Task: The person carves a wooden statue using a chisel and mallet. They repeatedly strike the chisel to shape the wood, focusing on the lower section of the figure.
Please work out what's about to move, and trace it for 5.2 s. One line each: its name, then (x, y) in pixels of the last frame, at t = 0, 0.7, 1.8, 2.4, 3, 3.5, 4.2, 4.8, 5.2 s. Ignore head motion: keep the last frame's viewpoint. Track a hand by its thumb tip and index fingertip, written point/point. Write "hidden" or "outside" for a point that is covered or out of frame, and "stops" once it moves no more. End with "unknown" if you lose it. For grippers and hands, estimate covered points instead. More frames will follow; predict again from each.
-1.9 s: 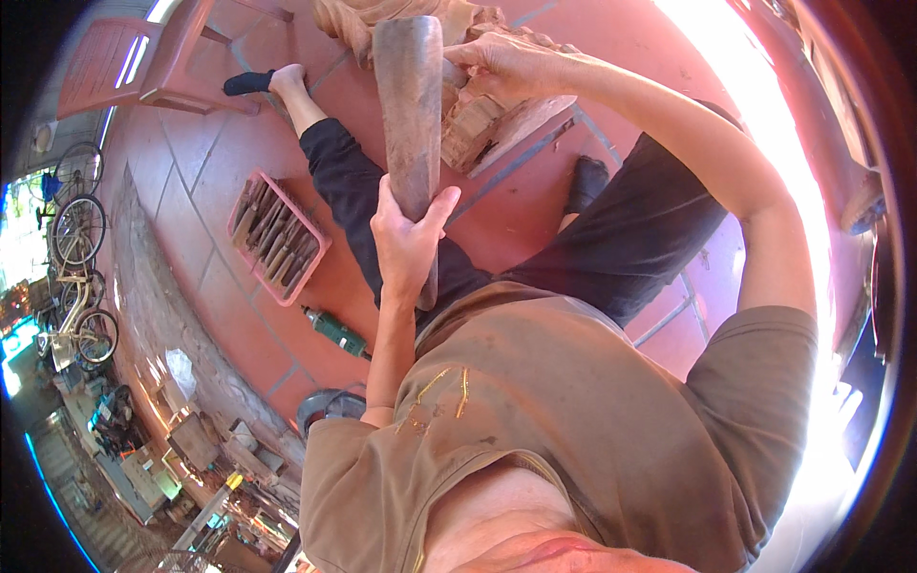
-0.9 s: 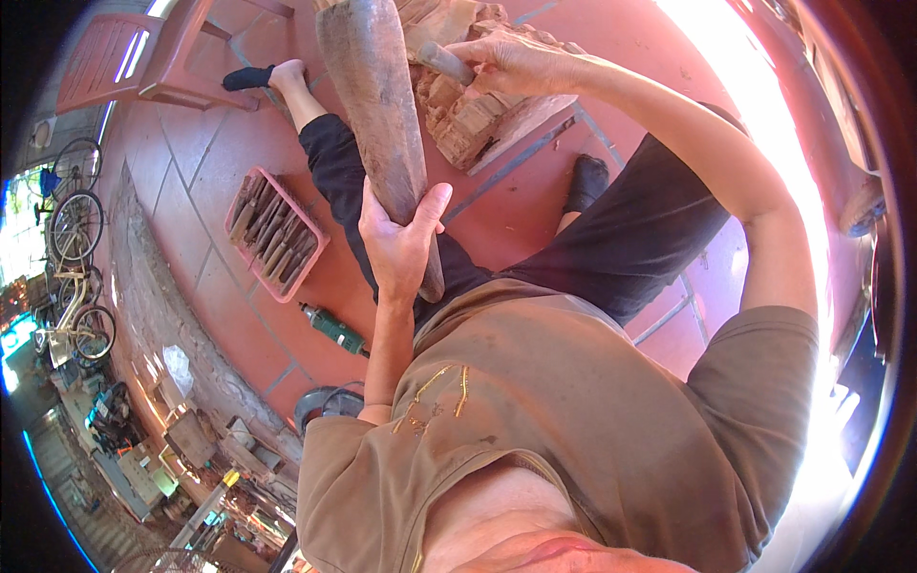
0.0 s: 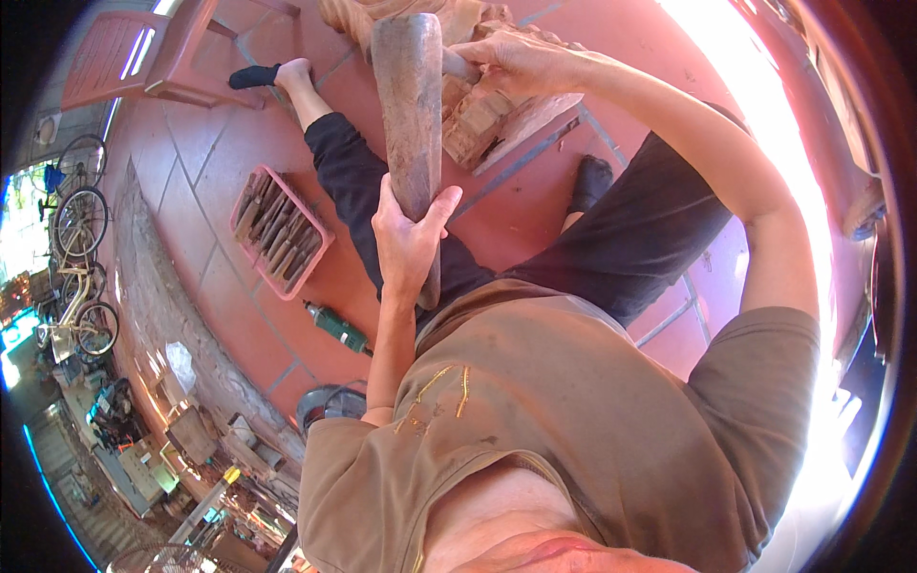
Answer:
long wooden mallet: (414, 149) (385, 137) (384, 147) (399, 137) (410, 134) (414, 124) (454, 161) (453, 167) (451, 169)
carving chisel: (468, 72) (466, 70) (475, 53) (505, 33) (539, 44) (531, 34) (509, 34) stops
left hand: (456, 185)/(424, 179) (438, 177)/(405, 161) (428, 173)/(407, 166) (439, 166)/(417, 157) (443, 158)/(423, 152) (440, 148)/(419, 136) (481, 179)/(468, 173) (483, 201)/(466, 176) (482, 204)/(467, 182)
right hand: (482, 96)/(443, 70) (473, 91)/(436, 62) (473, 72)/(451, 52) (490, 37)/(486, 30) (532, 34)/(533, 27) (519, 40)/(526, 29) (497, 41)/(498, 26) stops

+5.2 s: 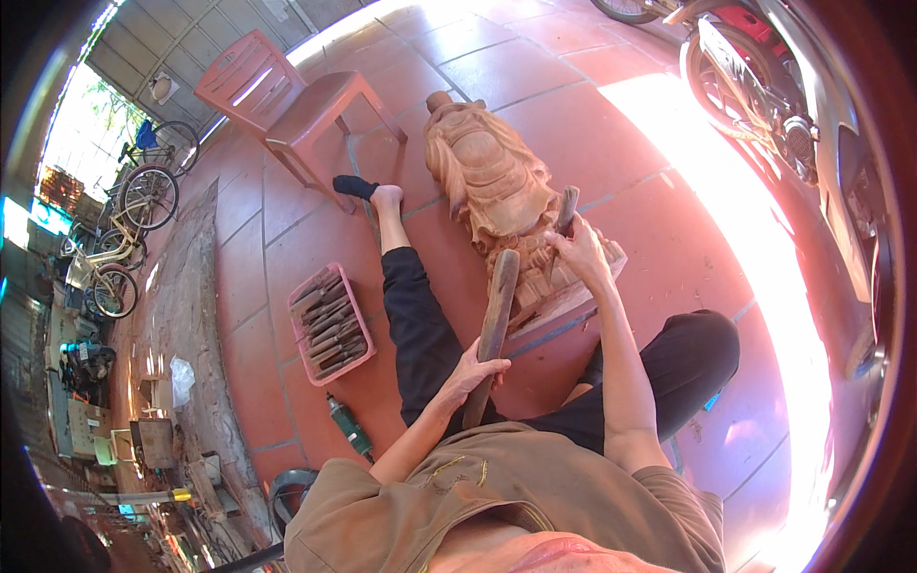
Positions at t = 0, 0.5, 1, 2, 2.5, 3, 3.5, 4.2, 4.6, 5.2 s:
long wooden mallet: (493, 328) (497, 327) (494, 329) (495, 331) (494, 331) (493, 331) (494, 331) (494, 330) (495, 330) (483, 260)
carving chisel: (562, 226) (563, 225) (573, 231) (582, 233) (596, 231) (598, 230) (594, 226) (582, 237) stops
left hand: (510, 362)/(502, 342) (510, 361)/(503, 341) (507, 362)/(501, 344) (508, 360)/(504, 342) (508, 360)/(503, 342) (508, 360)/(503, 341) (508, 360)/(503, 342) (505, 355)/(503, 342) (507, 354)/(499, 345) (497, 284)/(484, 247)
right hand: (549, 235)/(558, 218) (549, 235)/(557, 223) (555, 237)/(568, 233) (568, 237)/(577, 235) (582, 235)/(594, 230) (589, 232)/(600, 228) (581, 229)/(593, 224) (568, 237)/(577, 234) stops

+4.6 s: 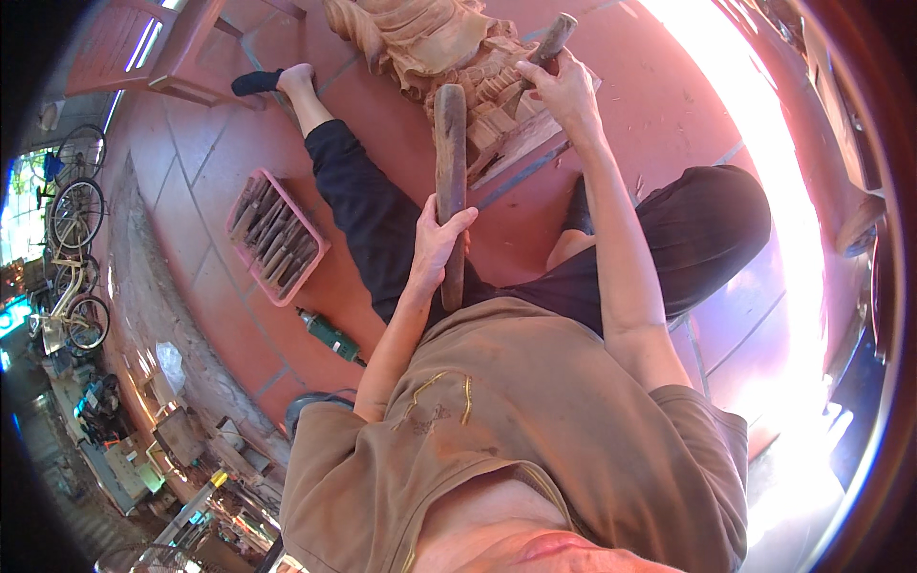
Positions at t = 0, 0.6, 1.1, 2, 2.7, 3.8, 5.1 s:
long wooden mallet: (451, 185) (412, 103) (446, 60) (501, 14) (402, 58) (395, 54) (390, 49)
left hand: (473, 210)/(461, 201) (437, 127)/(411, 87) (486, 84)/(438, 28) (523, 50)/outside (558, 12)/outside (551, 4)/outside (564, 11)/outside

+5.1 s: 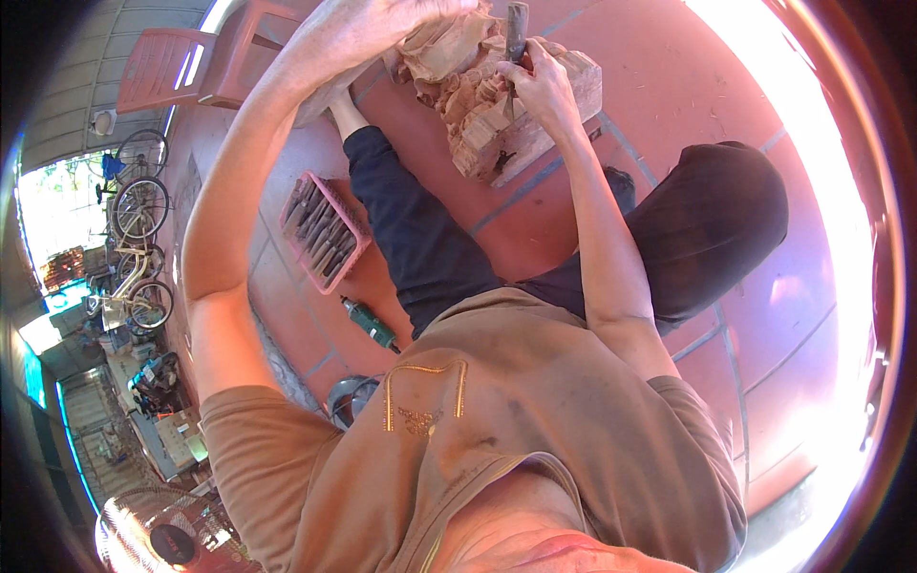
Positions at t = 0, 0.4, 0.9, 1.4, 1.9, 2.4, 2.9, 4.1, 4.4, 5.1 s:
long wooden mallet: (332, 89) (423, 36) (392, 133) (395, 129) (394, 111) (385, 63) (296, 105) (392, 105) (433, 155) (454, 169)
carving chisel: (514, 56) (509, 58) (492, 67) (497, 67) (500, 65) (497, 67) (490, 64) (510, 66) (517, 60) (510, 57)
left hand: (472, 10)/outside (440, 65)/(421, 3) (402, 151)/(389, 124) (411, 145)/(392, 109) (411, 132)/(388, 90) (418, 72)/(388, 21) (417, 12)/outside (404, 122)/(394, 93) (448, 175)/(446, 168) (476, 192)/(467, 182)
right hand: (492, 65)/(505, 57) (496, 63)/(505, 53) (479, 74)/(481, 56) (486, 72)/(490, 58) (484, 72)/(489, 59) (481, 73)/(488, 60) (474, 75)/(486, 65) (495, 72)/(502, 60) (502, 64)/(515, 52) (496, 62)/(504, 52)

